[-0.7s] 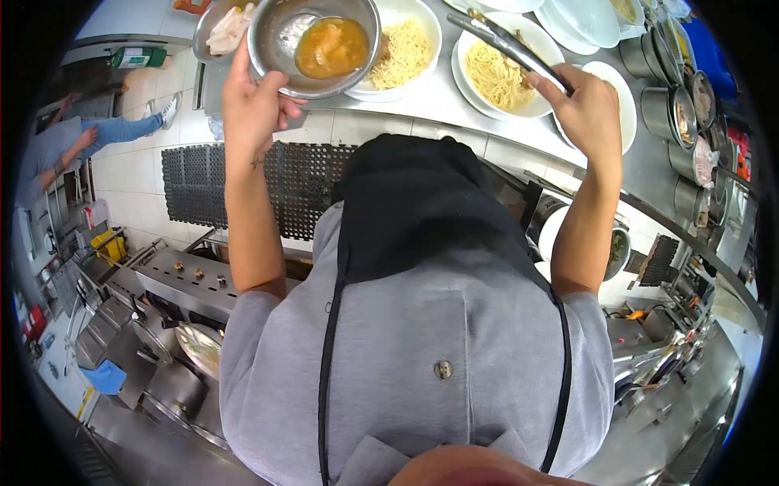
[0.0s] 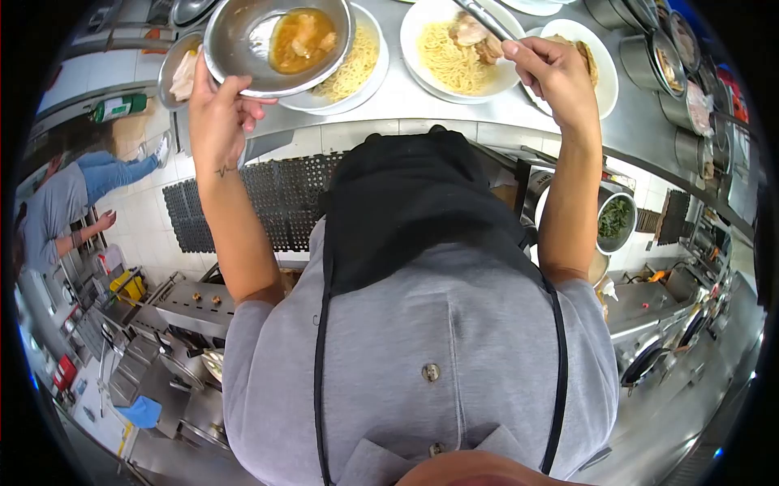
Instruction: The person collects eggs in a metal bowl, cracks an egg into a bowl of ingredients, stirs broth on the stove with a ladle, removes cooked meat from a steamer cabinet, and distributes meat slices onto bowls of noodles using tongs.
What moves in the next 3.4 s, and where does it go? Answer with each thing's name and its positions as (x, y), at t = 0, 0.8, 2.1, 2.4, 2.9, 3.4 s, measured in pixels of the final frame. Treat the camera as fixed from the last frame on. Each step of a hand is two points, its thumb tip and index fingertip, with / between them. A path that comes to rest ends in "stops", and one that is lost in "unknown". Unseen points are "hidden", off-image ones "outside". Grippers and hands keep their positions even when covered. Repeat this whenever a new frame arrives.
steel mixing bowl: (279, 36) outside (632, 43) (598, 10) outside (165, 7)
metal tongs with black grips: (489, 23) (602, 99) (630, 100) (607, 112) outside hidden
sauced meat slices: (307, 38) (455, 18) (638, 85) (598, 64) hidden hidden
left hand: (246, 77)/(228, 43) (416, 1)/outside (586, 40)/(626, 19) (568, 42)/(615, 12) (190, 8)/(185, 10) (203, 201)/(209, 190)
right hand: (506, 46)/(511, 66) (606, 128)/(599, 144) (633, 134)/(639, 141) (613, 140)/(624, 151) (431, 6)/(463, 9) outside

